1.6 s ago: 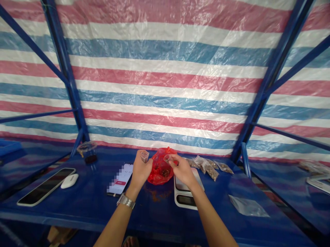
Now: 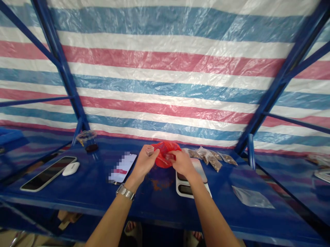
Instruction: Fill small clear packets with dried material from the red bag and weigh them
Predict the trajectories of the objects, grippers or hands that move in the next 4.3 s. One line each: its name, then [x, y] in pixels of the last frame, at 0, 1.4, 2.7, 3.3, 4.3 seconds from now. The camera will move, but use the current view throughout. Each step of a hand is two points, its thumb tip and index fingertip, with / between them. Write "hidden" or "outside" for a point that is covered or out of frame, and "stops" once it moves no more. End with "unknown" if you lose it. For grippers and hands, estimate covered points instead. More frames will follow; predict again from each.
small clear packet: hidden [194, 165] [175, 151] [153, 160] [148, 156]
right hand: [171, 159]/[167, 153] [220, 152]/[216, 151] [178, 154]/[178, 152] [167, 154]/[166, 153] [169, 166]/[162, 160]

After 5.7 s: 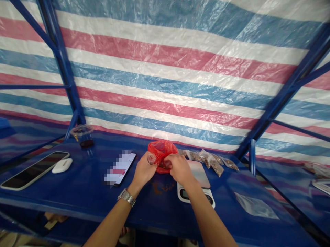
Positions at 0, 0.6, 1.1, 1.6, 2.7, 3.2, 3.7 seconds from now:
small clear packet: [151, 158] [150, 157] [159, 159] hidden [193, 173] stops
left hand: [154, 165]/[156, 160] [156, 161]/[156, 157] [164, 162]/[163, 158] unknown
right hand: [175, 167]/[165, 164] [170, 162]/[164, 158] [167, 156]/[157, 154] [170, 155]/[163, 147] [204, 156]/[202, 153] [214, 159]/[209, 158] [228, 165]/[224, 164]

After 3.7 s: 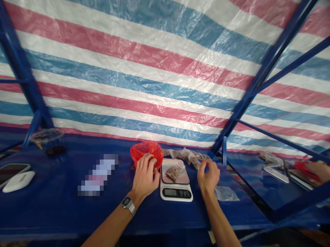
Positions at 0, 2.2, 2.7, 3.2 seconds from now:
left hand: [154, 170]/[158, 162] [120, 156]/[122, 157] unknown
right hand: [204, 162]/[201, 162] [199, 161]/[195, 162] [149, 158]/[146, 143] [142, 165]/[142, 148]

